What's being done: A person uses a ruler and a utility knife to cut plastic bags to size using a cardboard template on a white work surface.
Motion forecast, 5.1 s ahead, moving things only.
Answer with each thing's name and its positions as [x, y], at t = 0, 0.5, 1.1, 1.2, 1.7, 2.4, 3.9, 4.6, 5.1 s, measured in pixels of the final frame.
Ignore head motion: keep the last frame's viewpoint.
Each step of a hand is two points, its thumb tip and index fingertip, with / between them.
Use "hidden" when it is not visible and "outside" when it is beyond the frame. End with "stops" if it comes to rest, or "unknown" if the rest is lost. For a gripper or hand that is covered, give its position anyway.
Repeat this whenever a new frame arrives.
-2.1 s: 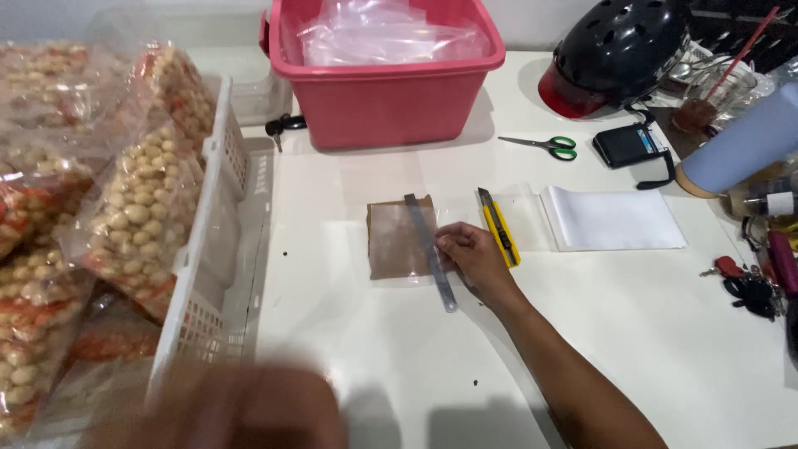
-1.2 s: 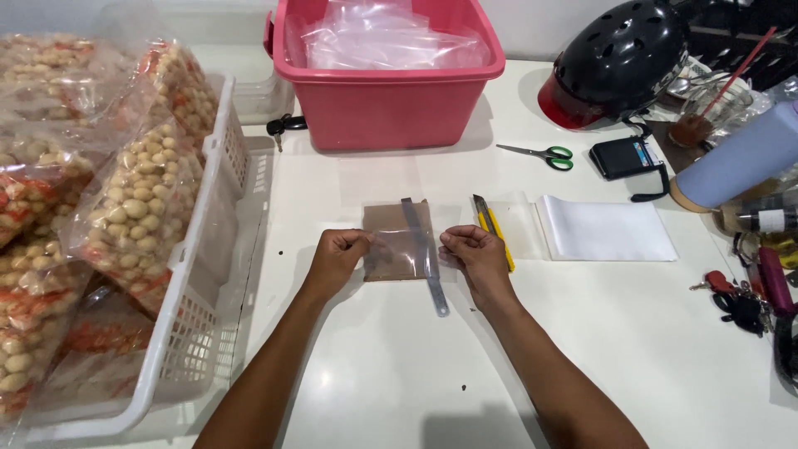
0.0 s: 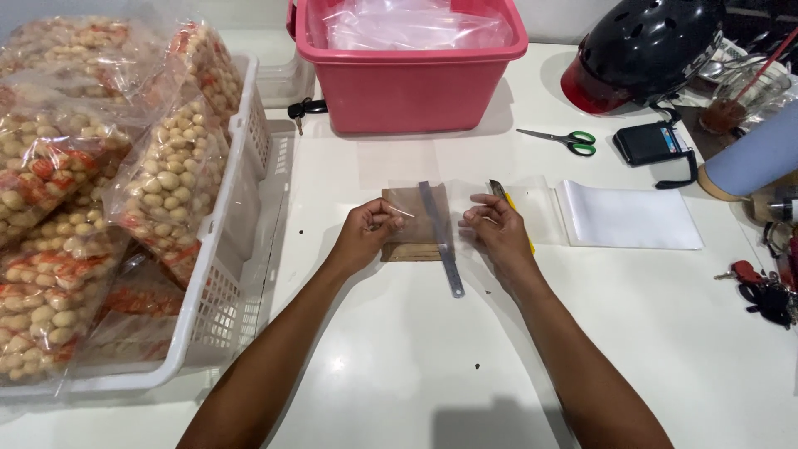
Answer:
clear plastic bag: [434, 217] [430, 222] [433, 217] [432, 214] [416, 215] [424, 223] [416, 230] [401, 222] [432, 240]
left hand: [403, 220]/[401, 219] [404, 217]/[411, 213] [396, 202]/[402, 216] [393, 198]/[402, 213] [373, 196]/[385, 198] [406, 228]/[402, 223] [384, 203]/[383, 196] [355, 189]/[360, 197] [399, 212]/[394, 214]
right hand: [465, 214]/[469, 201] [448, 225]/[454, 217] [466, 213]/[478, 212] [468, 209]/[476, 210] [463, 229]/[461, 229] [447, 225]/[444, 220] [437, 263]/[429, 254] [441, 250]/[428, 248] [445, 265]/[442, 216]

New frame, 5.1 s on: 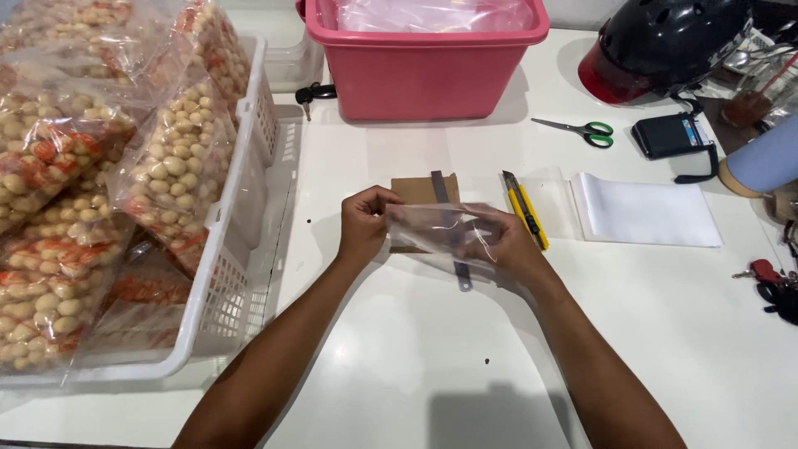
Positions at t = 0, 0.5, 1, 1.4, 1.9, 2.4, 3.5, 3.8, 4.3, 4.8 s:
clear plastic bag: [441, 233] [444, 221] [433, 219] [439, 221] [441, 223] [442, 221] [442, 232] [442, 230] [444, 226] [437, 251]
left hand: [407, 204]/[402, 206] [428, 219]/[428, 206] [423, 225]/[419, 202] [427, 230]/[423, 202] [429, 220]/[429, 204] [421, 214]/[426, 209] [432, 234]/[427, 215] [430, 233]/[422, 209] [427, 229]/[419, 200] [431, 224]/[435, 217]
right hand: [454, 259]/[451, 208] [455, 256]/[460, 197] [464, 225]/[483, 183] [457, 225]/[469, 199] [456, 223]/[463, 206] [447, 234]/[458, 208] [450, 231]/[459, 213] [461, 229]/[469, 207] [471, 225]/[480, 205] [450, 239]/[454, 206]

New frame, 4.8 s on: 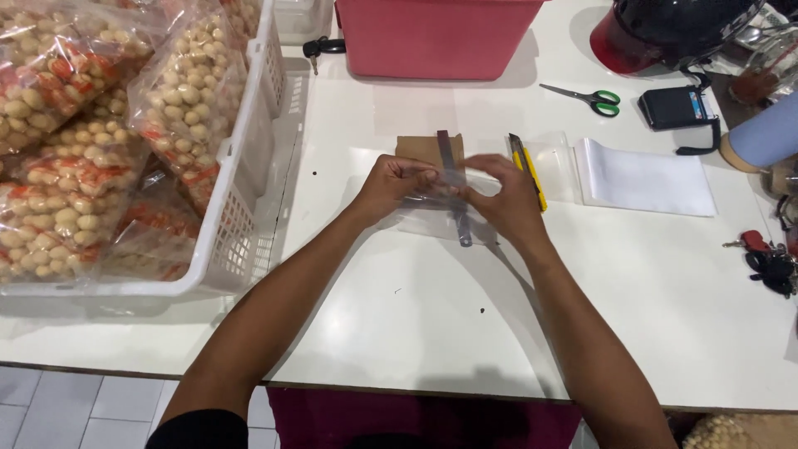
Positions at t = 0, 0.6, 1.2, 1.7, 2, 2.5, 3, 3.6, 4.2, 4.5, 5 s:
clear plastic bag: [443, 202] [444, 176] [452, 162] [451, 143] [450, 152] [460, 171] [454, 169] hidden hidden hidden hidden
left hand: [438, 174]/[443, 168] [424, 155]/[429, 147] [438, 186]/[438, 156] [436, 176]/[431, 145] [437, 178]/[432, 145] [439, 187]/[442, 163] [425, 157]/[430, 161] [417, 156]/[410, 181] [409, 154]/[393, 176] [407, 152]/[381, 171] [423, 176]/[410, 180]
right hand: [456, 190]/[462, 158] [469, 180]/[475, 161] [477, 163]/[485, 151] [473, 172]/[490, 150] [489, 162]/[505, 144] [485, 166]/[489, 162] [489, 167]/[486, 160] unknown

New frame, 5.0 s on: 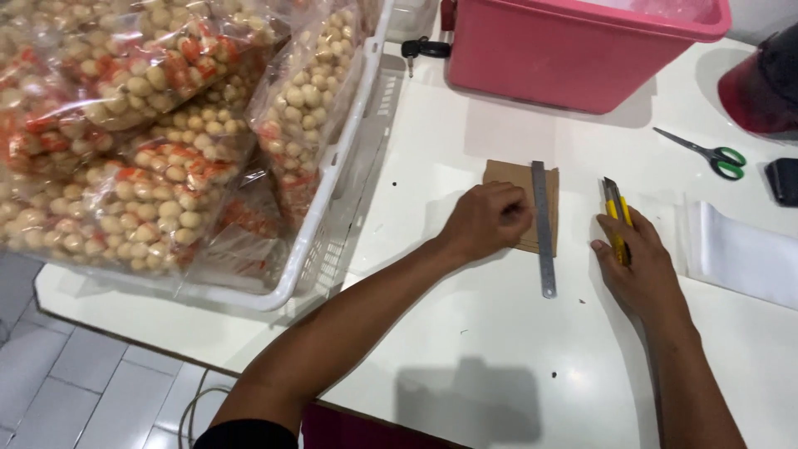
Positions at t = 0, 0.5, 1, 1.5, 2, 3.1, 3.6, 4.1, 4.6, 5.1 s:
steel ruler: [544, 228] [546, 238] [540, 246] [532, 259] [547, 312] stops
yellow utility knife: [618, 222] [607, 218] [624, 212] [617, 209] [647, 149] [632, 194] [669, 195] [704, 196] [714, 196] [660, 195]
folded stack of whitish plastic bags: [748, 254] [748, 254] [748, 254] [748, 254] [748, 254] [748, 254] [719, 251] [691, 248] [739, 246] [732, 242]
left hand: [523, 217]/[508, 218] [544, 282]/[552, 248] [541, 285]/[543, 281] [541, 278]/[551, 299] [567, 336]/[565, 354] [527, 221]/[530, 215] [534, 228]/[531, 214] [529, 224]/[529, 217] [520, 223]/[508, 226] [515, 227]/[498, 232]
right hand: [599, 245]/[602, 218] [606, 242]/[590, 217] [578, 236]/[600, 221] [597, 225]/[599, 218] [622, 168]/[629, 161] [618, 229]/[616, 203] unknown

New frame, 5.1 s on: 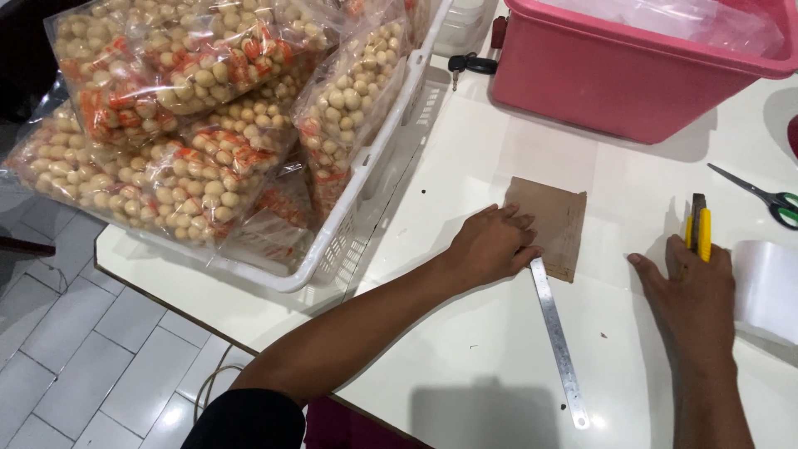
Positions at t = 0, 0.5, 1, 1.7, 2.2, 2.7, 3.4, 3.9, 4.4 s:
steel ruler: [557, 337] [557, 337] [558, 336] [600, 346] [569, 253] [559, 248] stops
yellow utility knife: [700, 234] [699, 239] [693, 260] [693, 260] [693, 260] [693, 260] [692, 254] [684, 243] [599, 230]
left hand: [537, 248]/[519, 251] [540, 249]/[516, 255] [541, 246]/[539, 237] [544, 229]/[536, 249] [543, 237]/[532, 245] [547, 228]/[550, 226] [560, 252]/[567, 217] [555, 263]/[566, 212] [561, 274]/[567, 208]
right hand: [633, 258]/[667, 246] [677, 268]/[675, 241] [540, 314]/[582, 329] [594, 334]/[588, 333] [569, 250]/[569, 235] [561, 257]/[551, 229] [673, 273]/[697, 251] [668, 265]/[693, 242] [594, 252]/[611, 216]

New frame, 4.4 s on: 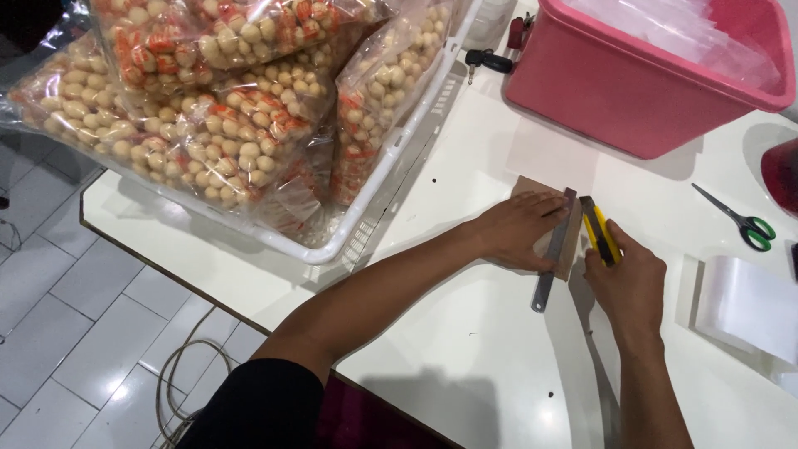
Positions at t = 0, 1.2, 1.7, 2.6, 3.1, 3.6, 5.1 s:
yellow utility knife: [601, 232] [599, 234] [603, 235] [599, 231] [602, 234] [596, 233] [609, 255]
right hand: [594, 252]/[612, 220] [585, 261]/[604, 222] [593, 256]/[613, 222] [585, 251]/[608, 218] [587, 255]/[609, 220] [583, 255]/[603, 220] [598, 279]/[614, 242]

